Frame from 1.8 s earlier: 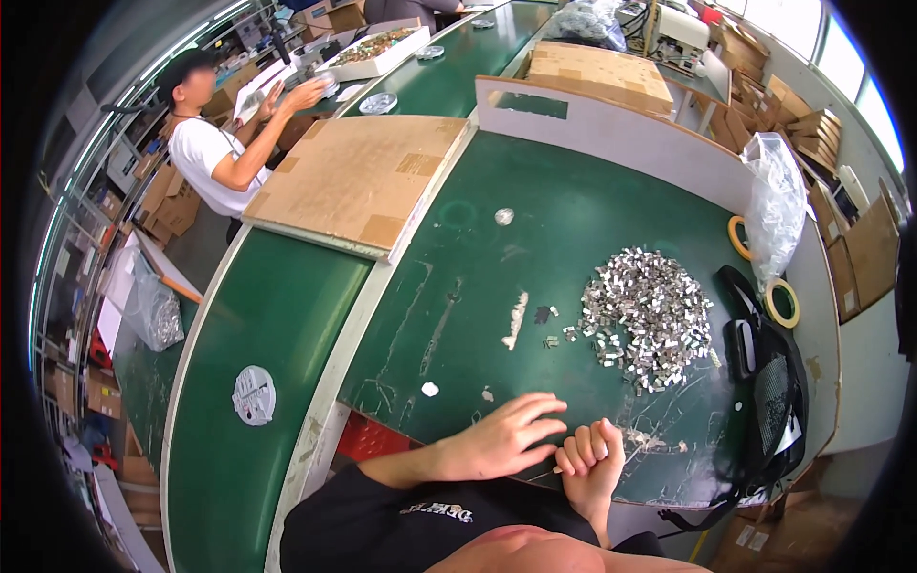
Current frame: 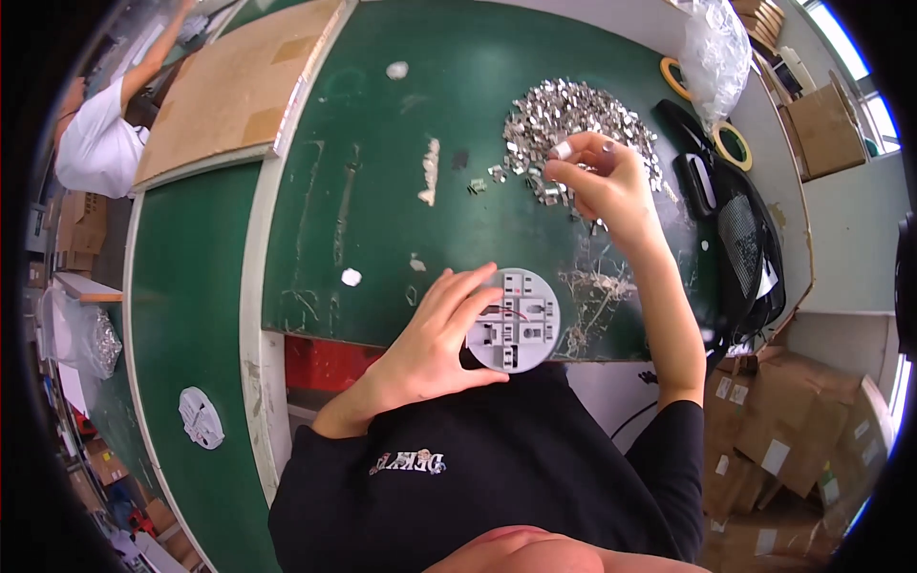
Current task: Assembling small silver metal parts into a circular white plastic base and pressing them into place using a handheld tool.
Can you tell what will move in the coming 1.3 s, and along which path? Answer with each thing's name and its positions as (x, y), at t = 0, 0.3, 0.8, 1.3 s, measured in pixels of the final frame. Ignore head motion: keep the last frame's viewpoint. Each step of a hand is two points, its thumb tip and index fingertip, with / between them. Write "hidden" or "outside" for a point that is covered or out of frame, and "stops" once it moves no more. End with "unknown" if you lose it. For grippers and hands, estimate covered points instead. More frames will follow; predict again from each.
small silver metal part: (550, 160) (548, 271) (533, 299) (524, 293)
dark-handled pressing tool: (608, 148) (608, 267) (591, 303) (580, 293)
left hand: (493, 367)/(499, 283) (509, 346)/(512, 289) (503, 315)/(513, 301) (507, 309)/(516, 296)
right hand: (546, 176)/(545, 161) (555, 282)/(552, 272) (545, 309)/(541, 303) (539, 299)/(535, 294)

